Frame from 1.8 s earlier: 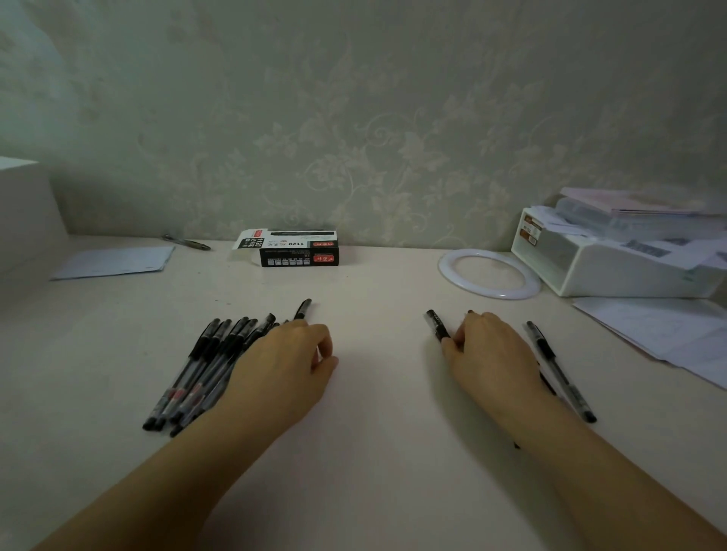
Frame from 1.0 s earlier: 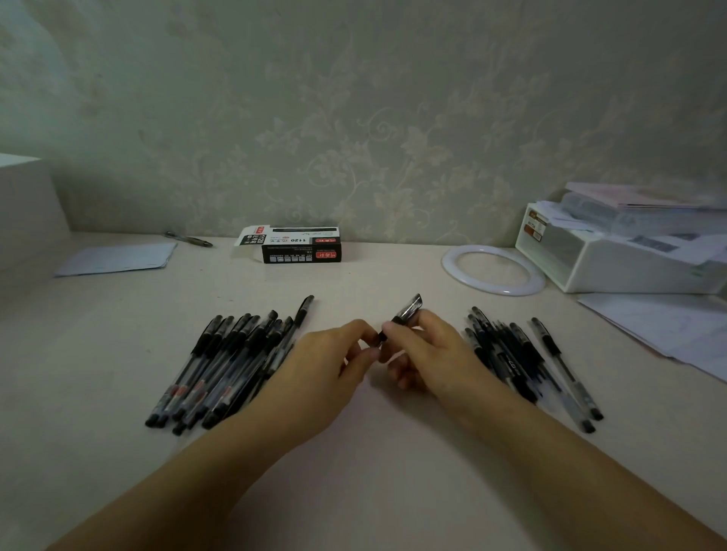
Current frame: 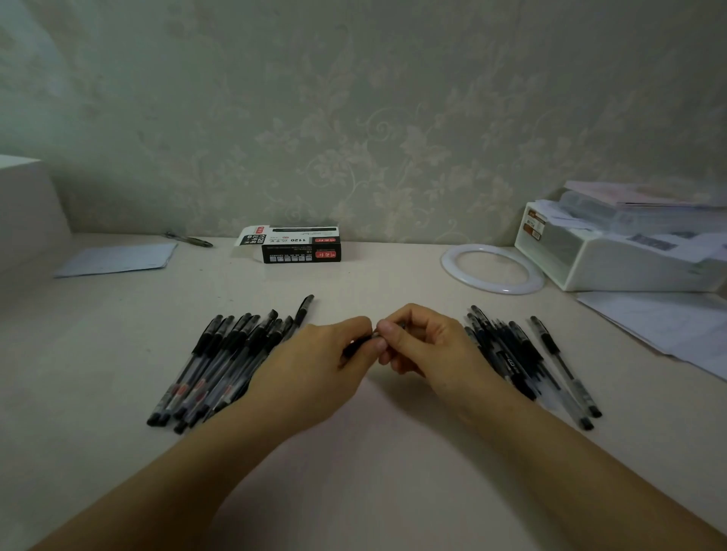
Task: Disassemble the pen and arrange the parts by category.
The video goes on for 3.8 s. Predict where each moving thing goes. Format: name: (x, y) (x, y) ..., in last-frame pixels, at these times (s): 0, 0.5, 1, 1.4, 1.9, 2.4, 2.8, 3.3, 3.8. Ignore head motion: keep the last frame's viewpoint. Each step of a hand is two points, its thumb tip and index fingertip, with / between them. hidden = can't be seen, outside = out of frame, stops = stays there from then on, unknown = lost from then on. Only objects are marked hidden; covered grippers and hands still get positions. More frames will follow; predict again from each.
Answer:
black-grip clear pen barrel: (346, 350) (335, 330) (343, 353) (347, 352) (353, 348) (347, 346) (347, 348) (347, 348) (349, 339)
pen cap with black clip: (389, 332) (401, 339) (391, 354) stops
small silver pen tip cone: hidden (360, 311) (377, 339) (381, 340) (389, 333) (385, 328) (385, 331) (387, 330) (396, 334)
left hand: (383, 341)/(364, 358) (363, 320)/(340, 341) (365, 345)/(359, 350) (380, 345)/(377, 346) (393, 352)/(372, 340) (375, 331)/(368, 346) (378, 335)/(373, 347) (378, 334)/(373, 348) (360, 326)/(386, 313)
right hand: (378, 325)/(376, 339) (395, 339)/(394, 336) (389, 349)/(386, 344) (379, 329)/(381, 347) (382, 327)/(381, 333) (385, 322)/(381, 310) (384, 329)/(380, 320) (385, 324)/(379, 321) (397, 335)/(392, 333)

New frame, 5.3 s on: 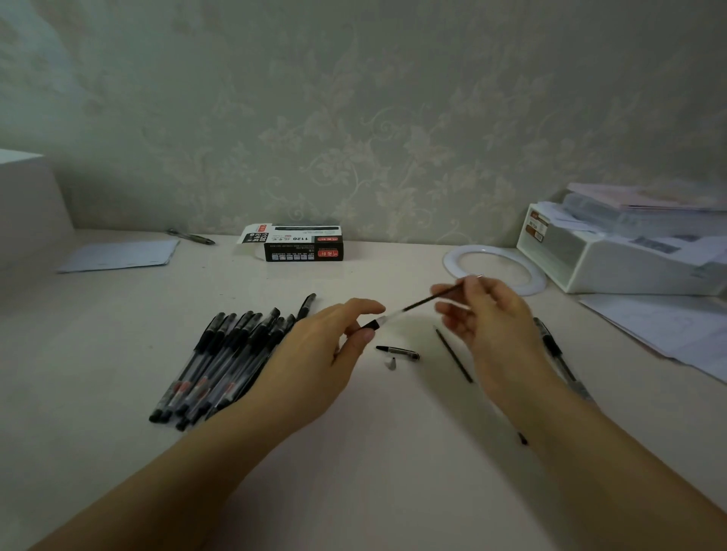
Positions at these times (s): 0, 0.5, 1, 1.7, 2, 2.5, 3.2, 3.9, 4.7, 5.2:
black-grip clear pen barrel: (352, 336) (290, 323) (278, 334) (283, 339) (286, 343) (333, 317) (347, 342) (347, 343) (345, 343) (345, 351)
small silver pen tip cone: (392, 365) (392, 365) (392, 365) (392, 365) (392, 365) (392, 365) (392, 365) (392, 365) (391, 363) (392, 330)
thin black ink refill: (429, 299) (447, 346) hidden hidden hidden hidden hidden hidden hidden hidden
thin black ink refill: hidden hidden hidden hidden hidden (356, 350) (426, 301) (430, 301) (383, 320) hidden
left hand: (370, 327)/(386, 305) (301, 317)/(301, 312) (298, 343)/(277, 340) (297, 335)/(285, 338) (295, 338)/(279, 347) (365, 319)/(360, 331) (372, 325)/(385, 326) (374, 326)/(387, 326) (373, 329)/(387, 320) (377, 335)/(395, 331)
right hand: (468, 278)/(454, 282) (439, 329)/(442, 332) (434, 322)/(433, 320) (426, 326)/(425, 326) (426, 327)/(425, 329) (378, 332)/(370, 341) (431, 293)/(425, 298) (435, 294)/(429, 298) (385, 361)/(391, 360) (396, 325)/(392, 324)

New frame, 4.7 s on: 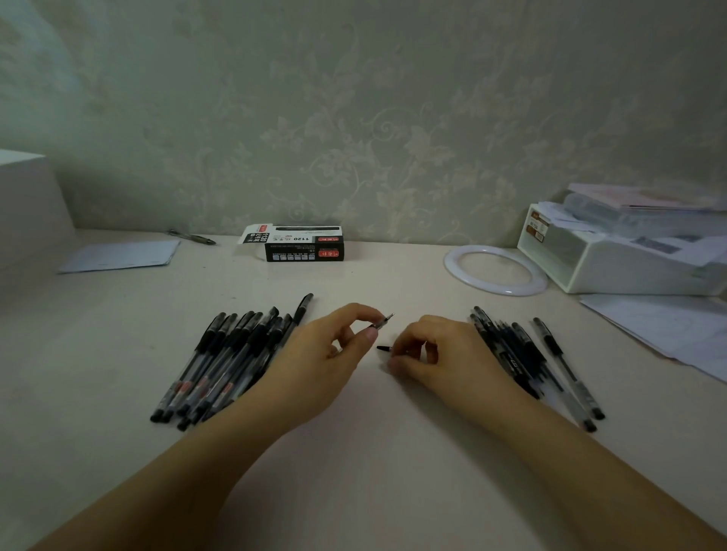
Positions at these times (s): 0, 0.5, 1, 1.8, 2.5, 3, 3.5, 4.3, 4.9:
pen cap with black clip: (391, 350) (391, 350) (391, 350) (391, 350) (391, 350) (391, 350) (394, 341) (388, 352) (376, 326)
small silver pen tip cone: (392, 364) (393, 330) (389, 338) (392, 341) (392, 339) (381, 329) (380, 344) hidden hidden
left hand: (374, 329)/(388, 320) (378, 335)/(396, 331) (379, 339)/(394, 342) (381, 341)/(392, 344) (383, 343)/(390, 345) (362, 333)/(369, 333) (366, 346)/(367, 341) (377, 347)/(367, 351) (362, 326)/(352, 329)
right hand: (386, 361)/(392, 360) (397, 325)/(393, 324) (389, 330)/(386, 344) (394, 315)/(392, 345) (389, 328)/(392, 348) (394, 333)/(394, 336) (394, 344)/(390, 342) (388, 338)/(387, 355) (388, 322)/(382, 326)

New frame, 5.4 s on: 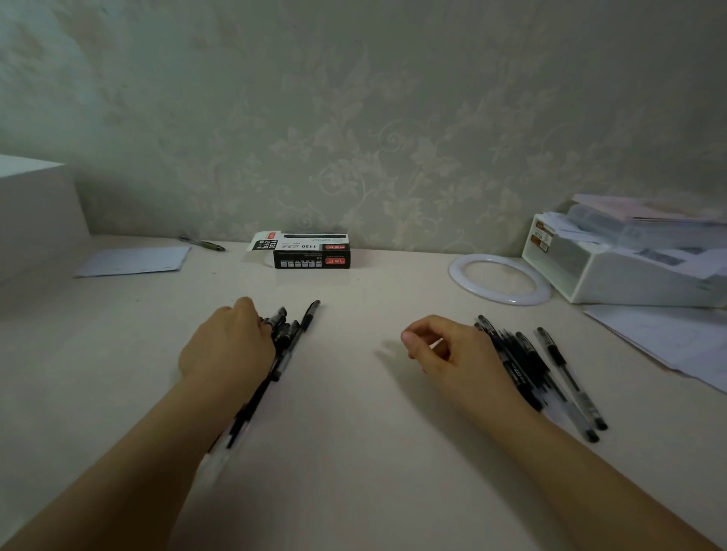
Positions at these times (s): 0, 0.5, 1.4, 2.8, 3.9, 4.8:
black-grip clear pen barrel: hidden hidden (500, 369) (342, 340) (361, 355) (358, 358)
pen cap with black clip: hidden hidden (484, 311) (405, 316) (396, 364) (396, 364)
small silver pen tip cone: hidden hidden hidden (374, 322) (393, 345) (391, 344)
left hand: (260, 318)/(248, 327) (332, 321)/(327, 317) (377, 363)/(376, 371) (385, 326)/(329, 358) (389, 354)/(382, 345) (388, 348)/(380, 351)
right hand: (405, 336)/(402, 343) (450, 329)/(466, 326) (483, 305)/(495, 320) (410, 306)/(416, 325) (392, 332)/(395, 349) (392, 340)/(390, 344)

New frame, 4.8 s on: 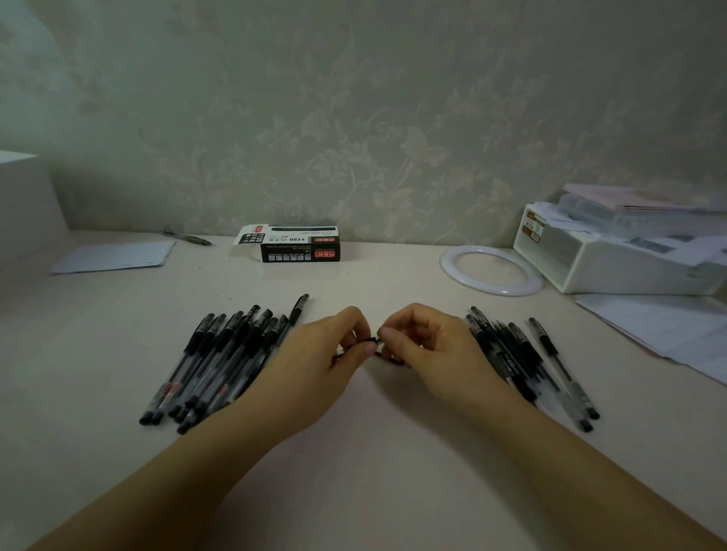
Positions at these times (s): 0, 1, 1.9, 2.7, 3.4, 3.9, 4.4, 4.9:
black-grip clear pen barrel: (346, 352) (346, 339) (353, 340) (285, 318) (244, 318) (249, 330) (254, 348) (269, 347)
small silver pen tip cone: (381, 337) (386, 344) (387, 369) stops
thin black ink refill: hidden (375, 325) (392, 316) (439, 340) hidden hidden hidden hidden
left hand: (377, 341)/(369, 344) (364, 327)/(377, 323) (374, 336)/(396, 314) (300, 306)/(300, 304) (266, 323)/(253, 331) (264, 345)/(256, 347) (277, 381)/(250, 361) (275, 350)/(252, 346)
right hand: (382, 333)/(380, 337) (382, 342)/(394, 348) (389, 319)/(374, 321) (430, 329)/(435, 333) (431, 322)/(429, 314) (407, 330)/(403, 327) (402, 335)/(397, 335) (398, 334)/(393, 334)

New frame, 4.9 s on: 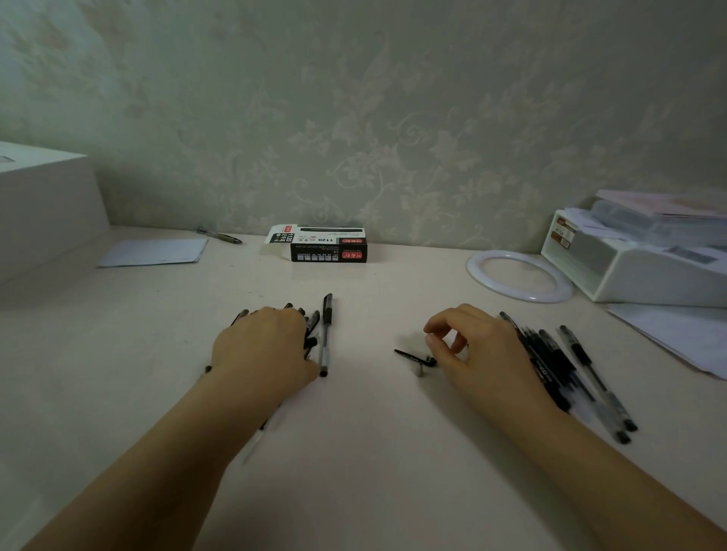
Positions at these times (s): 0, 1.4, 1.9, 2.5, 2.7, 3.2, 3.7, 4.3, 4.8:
black-grip clear pen barrel: (304, 344) (375, 349) (376, 346) (373, 332) (369, 341) (378, 352) stops
small silver pen tip cone: (418, 370) (418, 370) (418, 370) (418, 370) (414, 371) (418, 335) (413, 340) stops
thin black ink refill: (268, 420) (469, 309) (467, 308) (408, 313) (409, 320) hidden hidden hidden hidden
left hand: (308, 348)/(289, 343) (406, 330)/(420, 340) (407, 330)/(418, 339) (390, 324)/(398, 318) (390, 332)/(406, 317) (400, 346)/(420, 338) (404, 349)/(410, 337) (409, 351)/(411, 350) (409, 351)/(414, 348)
right hand: (430, 337)/(424, 336) (481, 295)/(464, 298) (478, 295)/(466, 299) (410, 360)/(421, 349) (407, 372)/(416, 370) (421, 334)/(417, 331) (418, 344)/(414, 336) (412, 343)/(411, 351) (414, 334)/(416, 343)

